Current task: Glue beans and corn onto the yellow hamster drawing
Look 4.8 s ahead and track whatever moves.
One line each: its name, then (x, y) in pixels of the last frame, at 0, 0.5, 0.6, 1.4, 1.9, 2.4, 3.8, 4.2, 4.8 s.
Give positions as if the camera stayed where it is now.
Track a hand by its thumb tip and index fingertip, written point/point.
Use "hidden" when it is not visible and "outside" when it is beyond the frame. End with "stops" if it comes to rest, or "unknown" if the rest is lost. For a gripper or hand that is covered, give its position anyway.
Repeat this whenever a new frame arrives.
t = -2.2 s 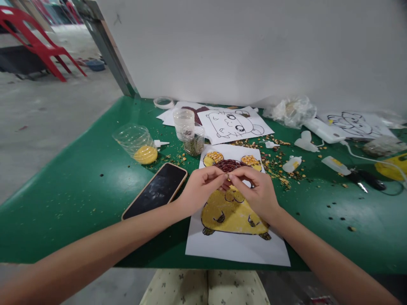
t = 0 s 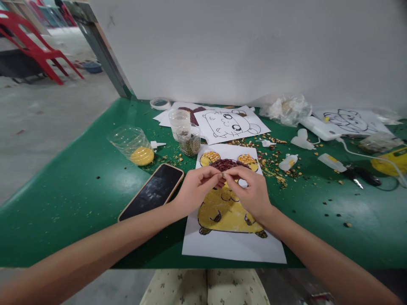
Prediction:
left hand: (222, 176)/(226, 180) (223, 175)/(226, 180) (224, 176)/(226, 181) (223, 176)/(225, 182) (222, 176)/(225, 181) (222, 176)/(225, 181) (224, 177)/(226, 184) (225, 182)/(226, 190) (225, 183)/(225, 191)
right hand: (228, 176)/(223, 179) (228, 176)/(223, 178) (229, 176)/(223, 178) (228, 176)/(224, 179) (229, 176)/(223, 177) (228, 175)/(224, 176) (230, 184)/(225, 180) (232, 184)/(227, 187) (231, 188)/(226, 187)

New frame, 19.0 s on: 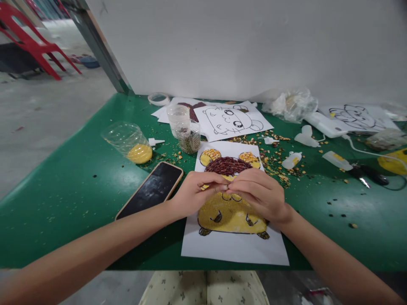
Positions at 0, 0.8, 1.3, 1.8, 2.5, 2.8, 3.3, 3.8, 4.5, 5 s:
left hand: (226, 187)/(230, 190) (226, 183)/(228, 187) (220, 169)/(221, 171) (211, 159)/(212, 164) (219, 166)/(219, 169) (219, 167)/(219, 170) (223, 176)/(225, 174) (225, 182)/(228, 186) (227, 189)/(227, 195) (228, 188)/(229, 194)
right hand: (233, 192)/(229, 192) (232, 189)/(226, 183) (261, 149)/(259, 153) (278, 143)/(268, 142) (258, 150)/(252, 153) (255, 152)/(253, 155) (255, 155)/(250, 161) (234, 184)/(231, 183) (234, 191)/(228, 194) (233, 190)/(229, 193)

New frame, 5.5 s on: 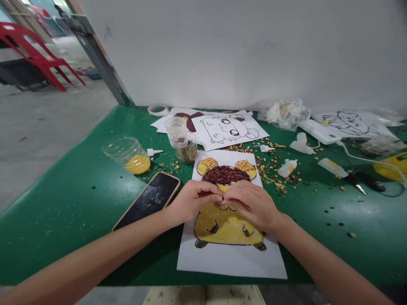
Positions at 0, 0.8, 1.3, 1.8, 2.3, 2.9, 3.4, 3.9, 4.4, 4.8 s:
black smartphone in a beige case: (148, 202) (148, 202) (148, 202) (148, 202) (148, 202) (148, 202) (148, 202) (140, 207) (134, 229) (137, 223)
left hand: (225, 198)/(226, 202) (222, 199)/(223, 203) (221, 198)/(222, 202) (221, 198)/(222, 202) (221, 198)/(221, 203) (223, 198)/(223, 202) (222, 188)/(227, 190) (158, 204)/(149, 181) (150, 223)/(111, 197) (139, 223)/(112, 201)
right hand: (230, 200)/(223, 204) (231, 200)/(222, 204) (229, 201)/(222, 204) (229, 200)/(223, 203) (229, 201)/(223, 203) (229, 198)/(222, 201) (227, 192)/(220, 190) (282, 170)/(283, 163) (293, 178)/(295, 172) (294, 180)/(291, 179)

